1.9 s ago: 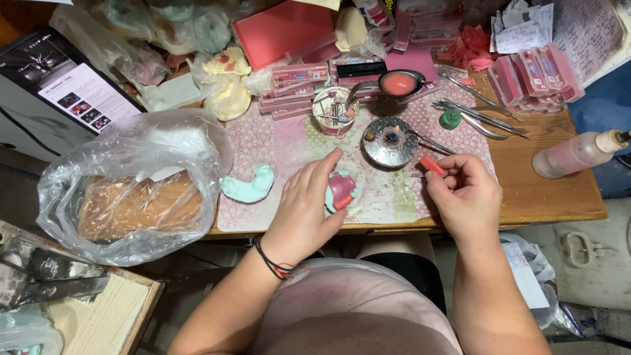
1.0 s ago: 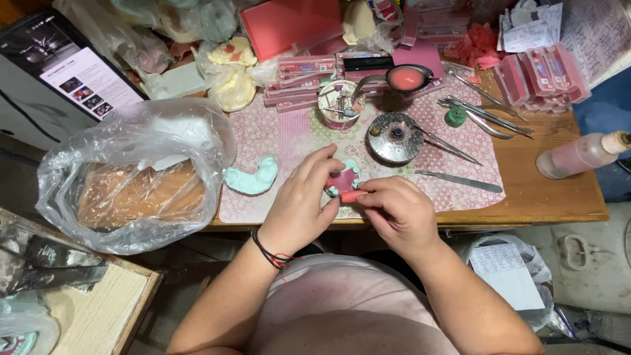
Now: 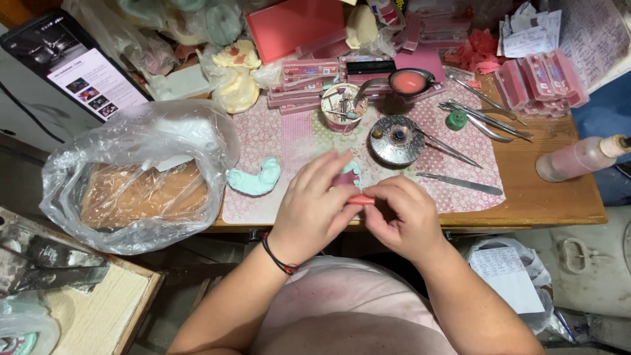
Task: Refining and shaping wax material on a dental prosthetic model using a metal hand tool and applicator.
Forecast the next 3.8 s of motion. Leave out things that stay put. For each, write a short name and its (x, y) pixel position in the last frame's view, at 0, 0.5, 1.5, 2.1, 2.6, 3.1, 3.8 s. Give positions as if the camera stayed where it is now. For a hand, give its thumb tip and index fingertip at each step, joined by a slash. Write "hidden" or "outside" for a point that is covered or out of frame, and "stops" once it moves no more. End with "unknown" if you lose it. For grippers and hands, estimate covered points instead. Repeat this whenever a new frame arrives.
red wax strip: (361, 200) (414, 199) (416, 188) (417, 187) (417, 187) (419, 186) (407, 205)
flat steel scalpel: (460, 182) (463, 185) (434, 196) (431, 198) (429, 198) (434, 198) (501, 185)
left hand: (365, 201)/(358, 190) (415, 200)/(396, 205) (416, 193)/(400, 195) (416, 195)/(402, 195) (413, 197)/(405, 197) (414, 194)/(405, 196) (413, 208)/(414, 200)
right hand: (364, 201)/(362, 194) (481, 196)/(471, 180) (442, 218)/(433, 202) (441, 222)/(429, 209) (441, 227)/(429, 215) (441, 215)/(432, 207) (424, 204)/(414, 203)

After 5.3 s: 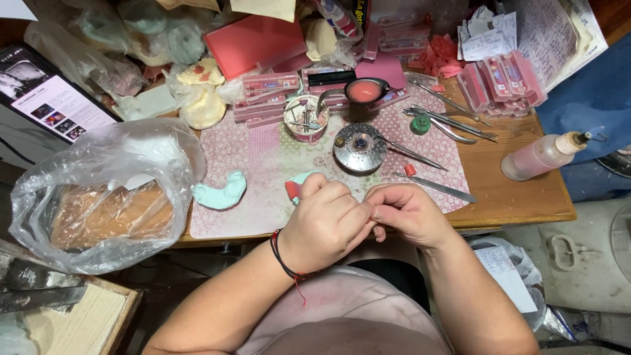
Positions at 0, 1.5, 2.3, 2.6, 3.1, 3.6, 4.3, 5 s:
red wax strip: hidden (364, 215) (370, 167) (368, 137) (372, 138) (308, 204) stops
left hand: (374, 215)/(368, 213) (365, 215)/(364, 210) (342, 211)/(326, 189) (311, 214)/(292, 166) (311, 213)/(291, 158) (308, 212)/(291, 155) (301, 213)/(291, 156) (307, 211)/(285, 155)
right hand: (368, 212)/(368, 221) (368, 211)/(366, 219) (374, 169)/(375, 157) (368, 141)/(375, 127) (370, 144)/(380, 127) (313, 203)/(316, 199) (309, 205)/(319, 205) (309, 211)/(307, 198)

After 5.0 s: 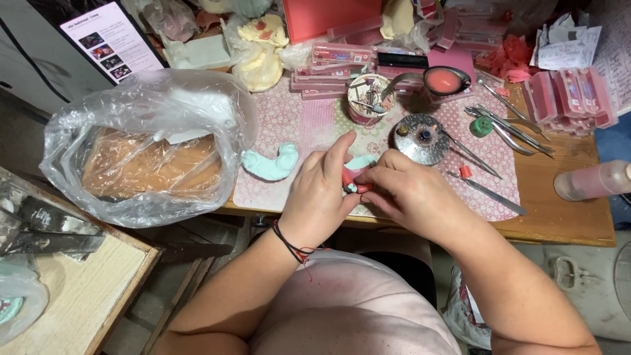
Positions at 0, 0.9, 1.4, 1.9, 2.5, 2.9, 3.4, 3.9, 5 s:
teal dental model with pink wax plate: (357, 172) (357, 171) (361, 175) (368, 175) (380, 165) stops
red wax strip: (363, 187) (356, 164) (352, 152) stops
flat steel scalpel: (489, 193) (489, 193) (489, 193) (489, 193) (489, 193) (489, 193) (487, 182) (472, 203) (462, 200)
small red wax piece: (465, 172) (465, 172) (465, 172) (465, 172) (464, 174) (452, 196) (447, 189) stops
left hand: (355, 195)/(350, 133) (358, 198)/(347, 135) (360, 200)/(353, 133) (370, 198)/(361, 129) (381, 196)/(397, 145) (444, 202)/(444, 193) (442, 196)/(432, 190) (441, 197)/(431, 194) (444, 192)/(434, 195)
right hand: (365, 196)/(365, 183) (363, 193)/(367, 189) (392, 190)/(390, 162) (482, 180)/(486, 175) (463, 181)/(470, 170) (458, 197)/(457, 193) (506, 197)/(497, 187) (470, 219)/(469, 202) (468, 228)/(458, 211)

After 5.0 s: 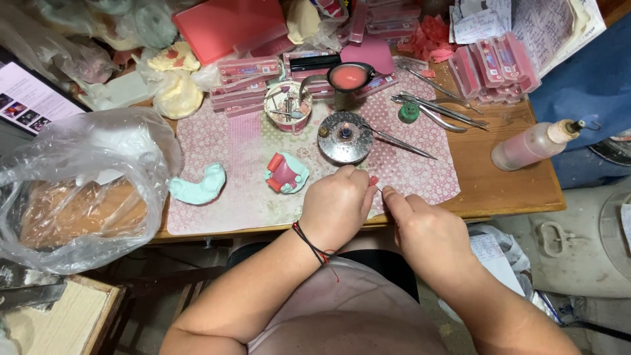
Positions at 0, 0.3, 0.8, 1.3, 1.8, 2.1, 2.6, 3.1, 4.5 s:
flat steel scalpel: (382, 191) (383, 188) (411, 176) (420, 183) stops
small red wax piece: (374, 180) (373, 180) (367, 178) (369, 179) (369, 179) (367, 181) (355, 214) hidden (334, 183)
left hand: (369, 186)/(361, 190) (370, 186)/(361, 186) (364, 184)/(361, 178) (384, 200)/(377, 195) (384, 235)/(364, 237) (376, 238)/(359, 241) (356, 225)/(355, 214) (362, 258)/(361, 247) (322, 245)/(300, 192)
right hand: (403, 217)/(391, 202) (402, 206)/(393, 194) (421, 183)/(421, 182) (386, 201)/(377, 197) (430, 138)/(433, 125) (373, 184)/(369, 175) (360, 221)/(356, 210) (356, 256)/(355, 246) (342, 187)/(340, 175)

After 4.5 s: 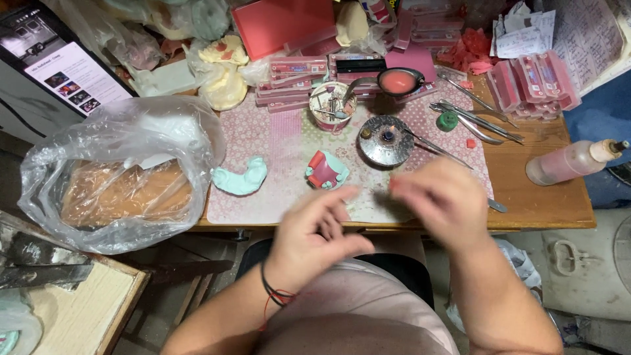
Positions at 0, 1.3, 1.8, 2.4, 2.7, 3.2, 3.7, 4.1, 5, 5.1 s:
small red wax piece: (393, 184) hidden hidden hidden (333, 183) (332, 183) (331, 183) (330, 183) hidden hidden
left hand: (371, 244)/(352, 191) (331, 199)/(325, 146) (326, 200)/(324, 147) (327, 198)/(321, 138) (329, 198)/(321, 133) (328, 198)/(321, 132) (328, 198)/(319, 132) (329, 198)/(321, 128) (329, 197)/(315, 128) (332, 200)/(313, 131)
right hand: (394, 189)/(393, 177) (339, 182)/(343, 179) (340, 183)/(345, 184) (340, 185)/(337, 181) (341, 175)/(336, 177) (336, 177)/(335, 181) (336, 179)/(334, 183) (336, 185)/(325, 175) (343, 193)/(338, 163) (348, 194)/(345, 163)

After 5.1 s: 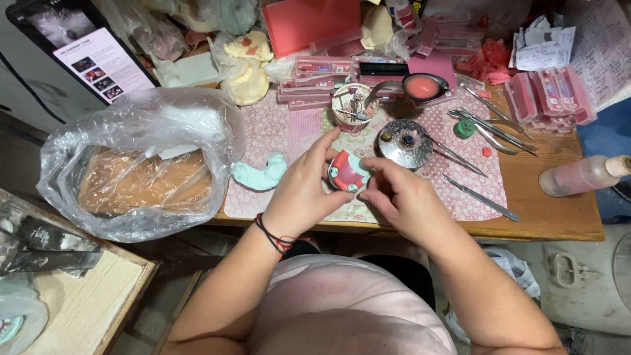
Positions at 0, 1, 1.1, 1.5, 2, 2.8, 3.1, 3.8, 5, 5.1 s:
teal dental model with pink wax plate: (348, 173) (362, 176) (361, 174) (354, 162) (343, 161) (346, 163) (350, 166) (346, 165) (343, 155) (342, 155)
plastic alcohol torch bottle: (583, 176) (583, 176) (583, 176) (562, 181) (390, 191) (408, 196) (381, 207) (386, 206) (373, 199) (376, 200)
left hand: (350, 199)/(335, 130) (370, 205)/(348, 160) (371, 201)/(350, 162) (350, 180)/(348, 154) (330, 178)/(340, 145) (343, 182)/(341, 147) (363, 187)/(337, 155) (365, 188)/(330, 160) (352, 174)/(314, 151) (355, 175)/(313, 152)
right hand: (365, 195)/(364, 164) (603, 195)/(630, 221) (582, 188)/outside (528, 186)/(590, 178) (374, 212)/(400, 172) (392, 218)/(420, 180) (365, 227)/(391, 186) (370, 225)/(392, 189) (358, 220)/(380, 181) (361, 220)/(382, 183)

